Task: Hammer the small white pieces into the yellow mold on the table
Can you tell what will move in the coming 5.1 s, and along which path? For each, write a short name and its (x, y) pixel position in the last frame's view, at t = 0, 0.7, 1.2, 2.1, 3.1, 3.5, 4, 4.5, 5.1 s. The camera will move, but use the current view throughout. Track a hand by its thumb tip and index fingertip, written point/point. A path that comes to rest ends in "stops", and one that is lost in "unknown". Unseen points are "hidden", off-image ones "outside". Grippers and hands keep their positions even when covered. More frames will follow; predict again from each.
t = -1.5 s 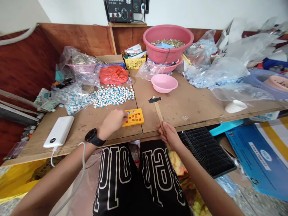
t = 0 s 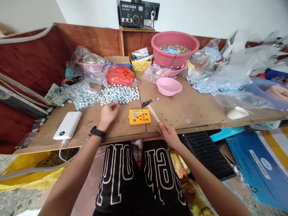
small wooden-handled hammer: (153, 112) (146, 116) (156, 116) (157, 114) (155, 117) (154, 113) (156, 114) (154, 119) (161, 118)
left hand: (118, 107)/(119, 107) (123, 104)/(123, 103) (126, 107)/(128, 108) (136, 117)/(139, 115) (137, 117)/(138, 110) (123, 105)/(124, 106) (129, 104)/(129, 102) (134, 107)/(135, 107) (142, 117)/(143, 120)
right hand: (159, 123)/(158, 130) (155, 127)/(156, 133) (161, 126)/(159, 132) (163, 123)/(159, 129) (164, 129)/(162, 135) (162, 125)/(161, 130) (163, 124)/(161, 130) (161, 129)/(162, 135) (168, 129)/(165, 137)

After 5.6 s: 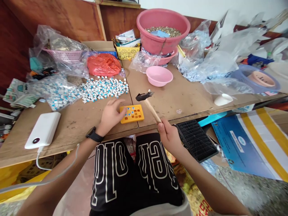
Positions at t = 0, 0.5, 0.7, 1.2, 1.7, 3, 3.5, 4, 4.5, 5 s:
small wooden-handled hammer: (151, 109) (149, 111) (150, 112) (146, 114) (143, 117) (156, 116) (151, 116) (154, 113) (162, 101) (160, 102)
yellow plastic mold: (132, 113) (132, 113) (132, 113) (132, 113) (132, 113) (132, 113) (132, 113) (132, 119) (134, 111) (136, 111)
left hand: (125, 109)/(126, 103) (117, 99)/(117, 98) (118, 97)/(119, 97) (119, 102)/(120, 101) (119, 101)/(120, 100) (134, 111)/(136, 114) (134, 113)/(137, 115) (134, 122)/(131, 107) (132, 115)/(128, 105) (128, 92)/(130, 92)
right hand: (158, 124)/(156, 127) (156, 122)/(154, 128) (157, 123)/(156, 129) (156, 125)/(156, 129) (153, 125)/(154, 130) (163, 128)/(161, 134) (159, 126)/(159, 133) (161, 127)/(160, 131) (165, 111)/(162, 117) (164, 110)/(162, 117)

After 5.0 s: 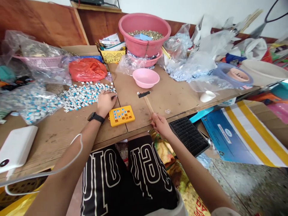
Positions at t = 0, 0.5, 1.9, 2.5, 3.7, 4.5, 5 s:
small wooden-handled hammer: (148, 105) (149, 105) (145, 109) (147, 111) (154, 106) (153, 107) (146, 113)
left hand: (116, 96)/(118, 97) (127, 106)/(126, 108) (130, 113)/(131, 113) (124, 106)/(125, 102) (132, 94)/(132, 94) (127, 117)/(128, 119) (124, 115)/(123, 109)
right hand: (152, 113)/(151, 120) (152, 113)/(152, 120) (151, 120)/(151, 127) (152, 125)/(153, 130) (155, 110)/(154, 118) (155, 118)/(154, 124) (152, 128)/(153, 133)

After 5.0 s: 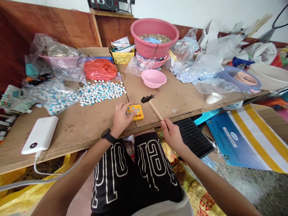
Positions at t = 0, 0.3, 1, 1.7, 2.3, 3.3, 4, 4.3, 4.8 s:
small wooden-handled hammer: (154, 109) (156, 105) (157, 103) (161, 103) (149, 114) (150, 102) (150, 100) stops
left hand: (133, 111)/(132, 105) (116, 98)/(117, 98) (120, 98)/(122, 97) (126, 118)/(128, 118) (127, 119)/(130, 119) (117, 98)/(118, 99) (112, 99)/(112, 98) (111, 100)/(110, 100) (134, 111)/(134, 110)
right hand: (159, 123)/(160, 128) (160, 116)/(161, 122) (160, 112)/(159, 118) (162, 112)/(160, 118) (157, 124)/(155, 131) (154, 109)/(153, 115) (155, 108)/(153, 115) stops

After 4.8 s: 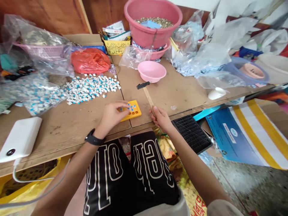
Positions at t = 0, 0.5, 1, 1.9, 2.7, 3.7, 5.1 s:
small wooden-handled hammer: (148, 97) (149, 114) (146, 114) (154, 101) (156, 104) (155, 119) (159, 109)
left hand: (129, 109)/(130, 108) (129, 114)/(129, 115) (126, 114)/(127, 104) (105, 100)/(106, 99) (133, 113)/(134, 114) (131, 113)/(133, 113) (116, 93)/(116, 93)
right hand: (153, 105)/(151, 113) (157, 124)/(157, 130) (156, 127)/(155, 131) (158, 111)/(154, 117) (160, 116)/(156, 122) (159, 132)/(155, 138) (160, 122)/(154, 127)

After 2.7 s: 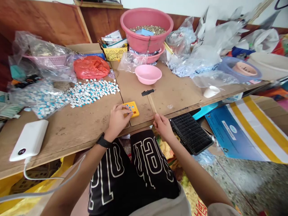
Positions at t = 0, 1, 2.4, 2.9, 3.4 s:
small wooden-handled hammer: (152, 103) (151, 118) (155, 108) (158, 109) (156, 113)
left hand: (131, 113)/(132, 114) (129, 113)/(131, 114) (115, 96)/(115, 95) (132, 111)/(133, 110) (131, 115)/(131, 117)
right hand: (156, 114)/(153, 121) (156, 130)/(153, 136) (157, 120)/(152, 126) (158, 121)/(153, 126) (158, 124)/(153, 130)

